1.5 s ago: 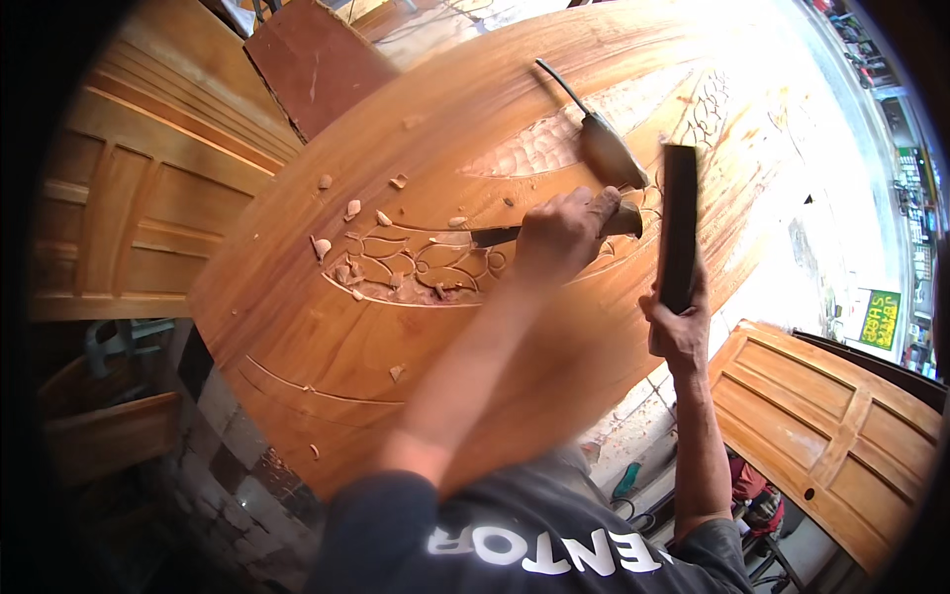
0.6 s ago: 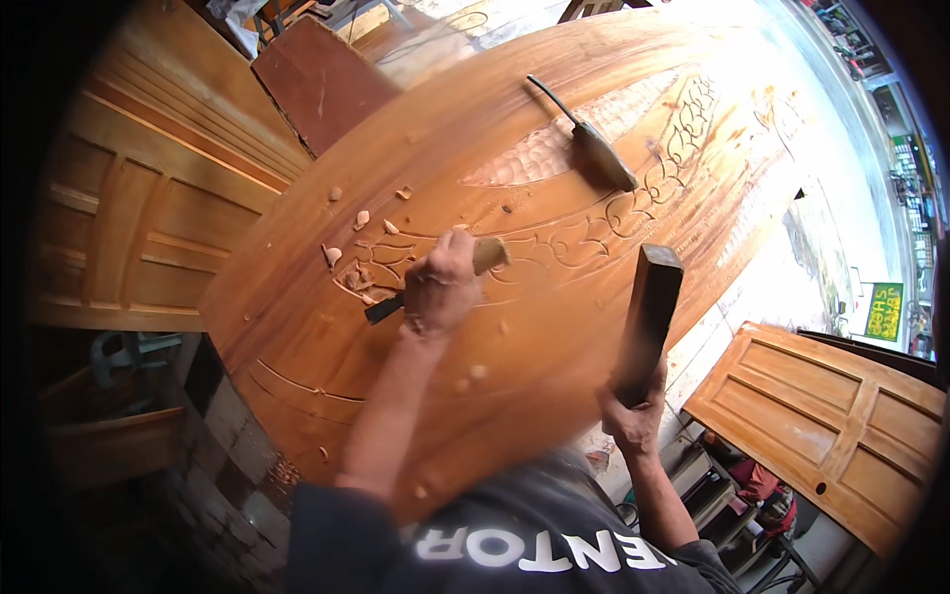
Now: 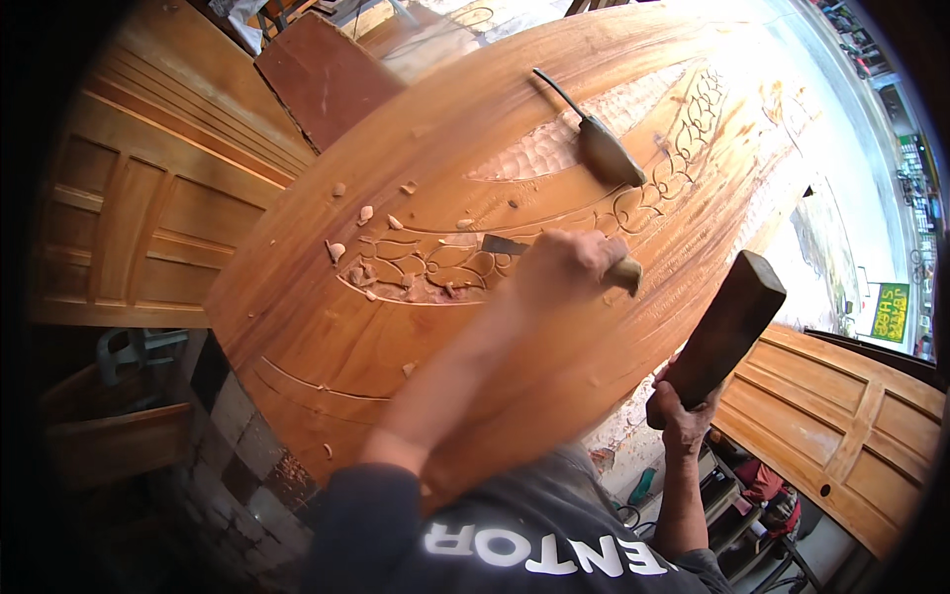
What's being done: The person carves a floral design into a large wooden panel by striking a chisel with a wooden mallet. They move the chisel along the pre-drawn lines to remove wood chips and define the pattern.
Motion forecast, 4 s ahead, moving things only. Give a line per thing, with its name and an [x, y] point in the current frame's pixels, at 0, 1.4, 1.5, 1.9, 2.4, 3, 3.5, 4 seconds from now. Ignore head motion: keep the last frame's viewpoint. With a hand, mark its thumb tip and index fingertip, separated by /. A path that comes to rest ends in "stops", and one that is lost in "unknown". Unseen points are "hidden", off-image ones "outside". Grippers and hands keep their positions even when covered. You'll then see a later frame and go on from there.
flat chisel with wooden handle: [564, 260] [550, 239] [550, 242] [545, 237] [539, 240] [529, 228] [527, 232] [544, 360]
dark wooden block mallet: [718, 339] [647, 252] [649, 258] [685, 253] [706, 243] [629, 237] [687, 247] [671, 259]
left hand: [628, 274]/[607, 261] [606, 233]/[593, 228] [600, 236]/[590, 231] [597, 226]/[587, 220] [605, 234]/[585, 226] [578, 213]/[567, 208] [568, 219]/[563, 214] [598, 364]/[587, 336]
right hand: [663, 384]/[694, 354] [623, 309]/[669, 252] [623, 313]/[667, 259] [627, 296]/[672, 255] [659, 288]/[706, 249] [613, 304]/[648, 242] [640, 279]/[673, 254] [629, 316]/[665, 287]

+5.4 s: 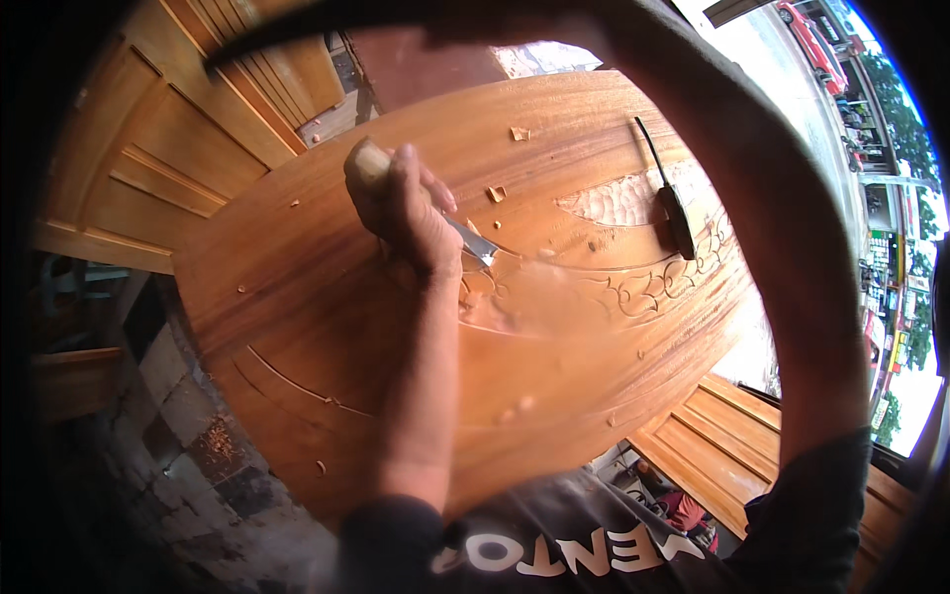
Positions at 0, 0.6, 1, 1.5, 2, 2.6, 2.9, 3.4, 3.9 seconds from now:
flat chisel with wooden handle: [419, 208] [421, 208] [429, 204] [402, 213] [424, 207] [426, 220] [437, 218] [440, 215] [421, 206]
dark wooden block mallet: [334, 21] [368, 115] [357, 55] outside [443, 7] [326, 133] [358, 119] [349, 91] [602, 68]
left hand: [403, 147]/[393, 159] [404, 153]/[394, 154] [415, 146]/[403, 136] [364, 152]/[359, 158] [408, 150]/[385, 147] [402, 167]/[384, 163] [417, 163]/[411, 171] [426, 158]/[412, 151] [408, 125]/[397, 125]
right hand: [425, 21]/outside [421, 67]/[359, 79] [448, 43]/[364, 27] [491, 40]/outside [417, 7]/outside [408, 79]/[311, 96] [353, 70]/[292, 64] [441, 83]/[368, 72] [599, 153]/[623, 48]

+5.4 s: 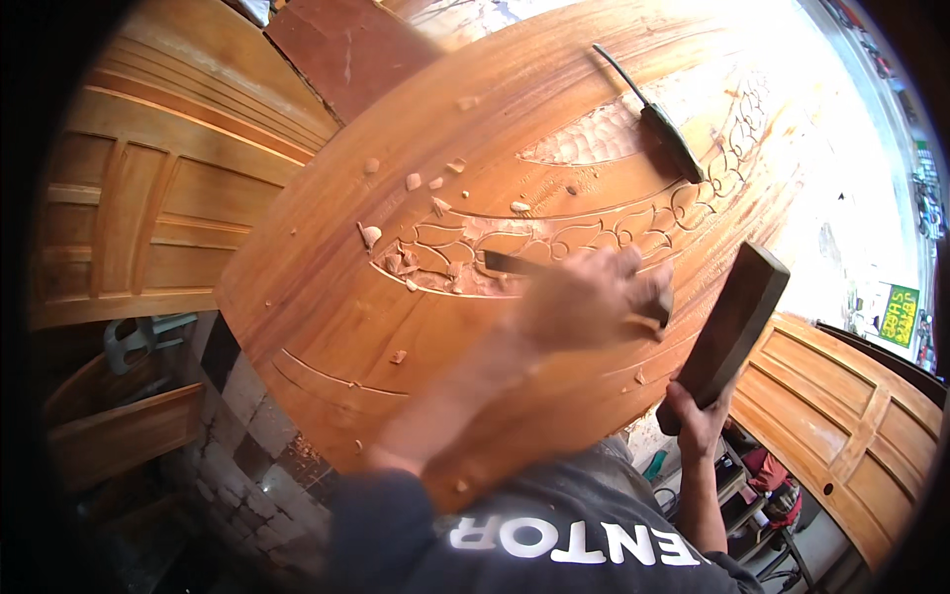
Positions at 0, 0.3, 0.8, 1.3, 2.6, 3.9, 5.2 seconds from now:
flat chisel with wooden handle: [577, 285] [552, 284] [549, 292] [553, 278] [427, 272] [391, 187] [408, 184]
dark wooden block mallet: [726, 339] [707, 393] [665, 367] [675, 342] [632, 335] [487, 15] [318, 75]
left hand: [651, 303]/[653, 270] [604, 315]/[598, 307] [596, 332]/[589, 312] [610, 315]/[592, 297] [493, 240]/[464, 236] [350, 126]/[362, 130] [376, 126]/[383, 135]
right hand: [673, 388]/[715, 351] [647, 437]/[667, 416] [593, 404]/[654, 373] [604, 378]/[663, 347] [567, 384]/[641, 335] [431, 12]/outside [410, 66]/[319, 73]

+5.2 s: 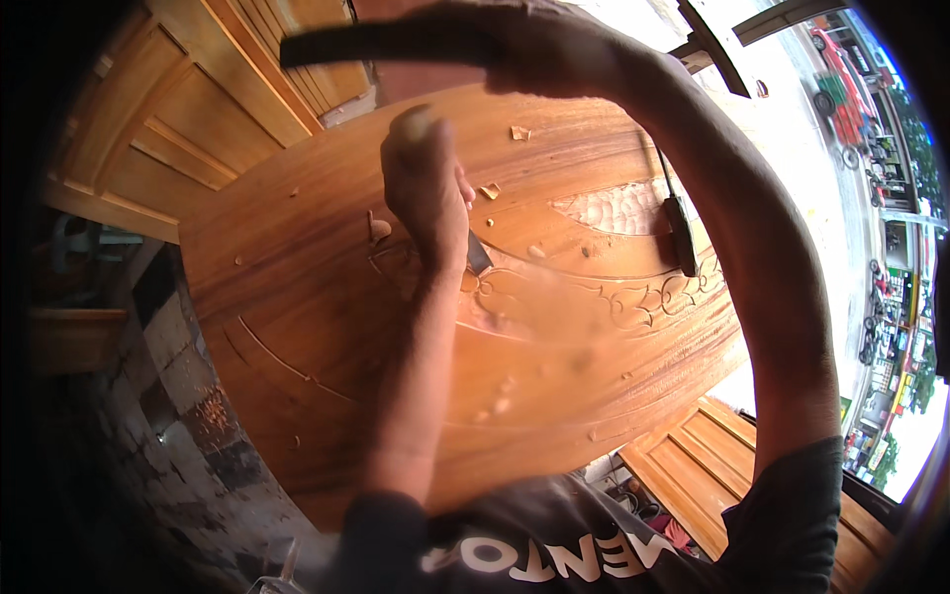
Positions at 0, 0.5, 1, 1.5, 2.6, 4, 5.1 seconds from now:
flat chisel with wooden handle: [442, 193] [460, 185] [471, 179] [484, 184] [525, 184] [461, 277] [281, 384]
dark wooden block mallet: [408, 42] [550, 30] [469, 15] [497, 52] [573, 94] [702, 339] [602, 440]
left hand: [438, 122]/[434, 133] [455, 103]/[457, 118] [478, 104]/[475, 117] [507, 108]/[503, 125] [557, 124]/[559, 125] [498, 264]/[510, 239] [331, 376]/[307, 354]
right hand: [501, 80]/[409, 41] [521, 32]/outside [531, 60]/outside [572, 97]/[523, 20] [628, 156]/[612, 77] [641, 347]/[646, 349] [546, 429]/[537, 422]

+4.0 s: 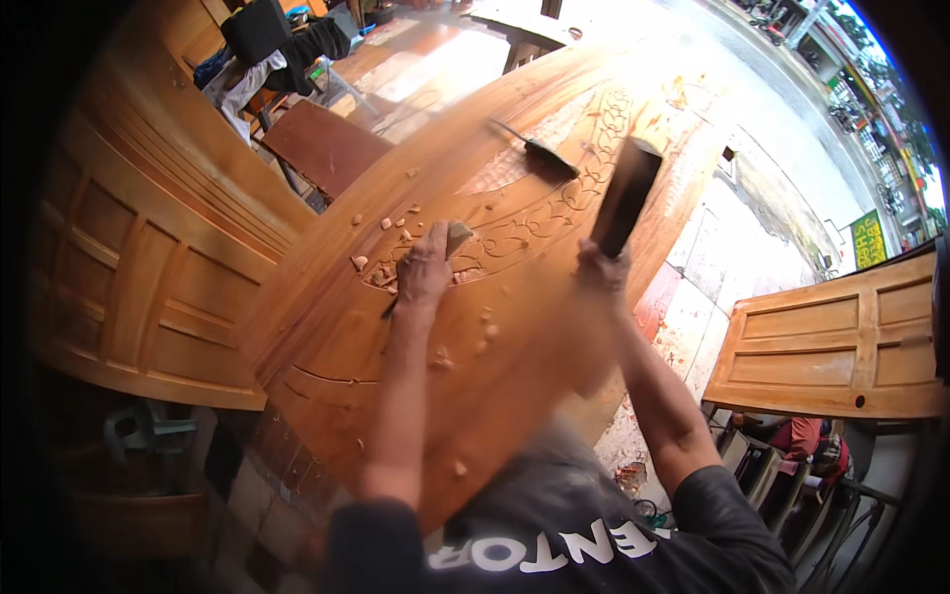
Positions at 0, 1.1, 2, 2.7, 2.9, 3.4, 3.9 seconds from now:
flat chisel with wooden handle: [427, 269] [339, 406] [352, 397] [423, 395] [443, 346] [456, 299] [453, 295]
dark wooden block mallet: [620, 208] [592, 320] [609, 363] [611, 368] [605, 373] [498, 471] [456, 375]
left hand: [446, 249]/[442, 228] [374, 382]/[349, 367] [383, 383]/[373, 364] [452, 418]/[477, 396] [475, 402]/[490, 360] [476, 335]/[477, 319] [470, 336]/[469, 314]
right hand: [581, 244]/[589, 246] [543, 337]/[536, 339] [576, 360]/[572, 359] [569, 368]/[595, 346] [571, 374]/[594, 357] [429, 454]/[466, 456] [409, 380]/[429, 387]

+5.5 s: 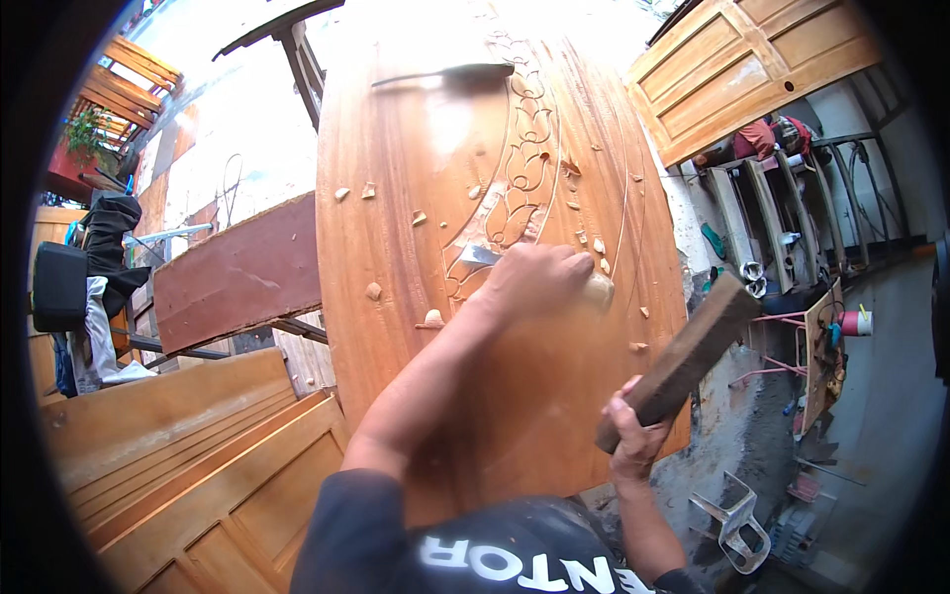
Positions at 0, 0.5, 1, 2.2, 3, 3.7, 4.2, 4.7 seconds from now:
flat chisel with wooden handle: [537, 273] [531, 270] [533, 271] [530, 276] [530, 246] [524, 251] [529, 242] [519, 218]
dark wooden block mallet: [680, 364] [620, 317] [676, 359] [693, 356] [667, 283] [609, 285] [685, 319] [614, 204]
left hand: [581, 280]/[569, 276] [584, 276]/[565, 270] [578, 285]/[565, 279] [577, 285]/[558, 277] [575, 236]/[562, 236] [567, 243]/[549, 243] [570, 224]/[561, 231] [554, 196]/[543, 201]
right hand: [618, 403]/[651, 376] [586, 365]/[610, 346] [586, 375]/[626, 347] [632, 391]/[662, 366] [614, 325]/[634, 304] [576, 345]/[624, 294] [635, 361]/[663, 331] [624, 256]/[643, 200]

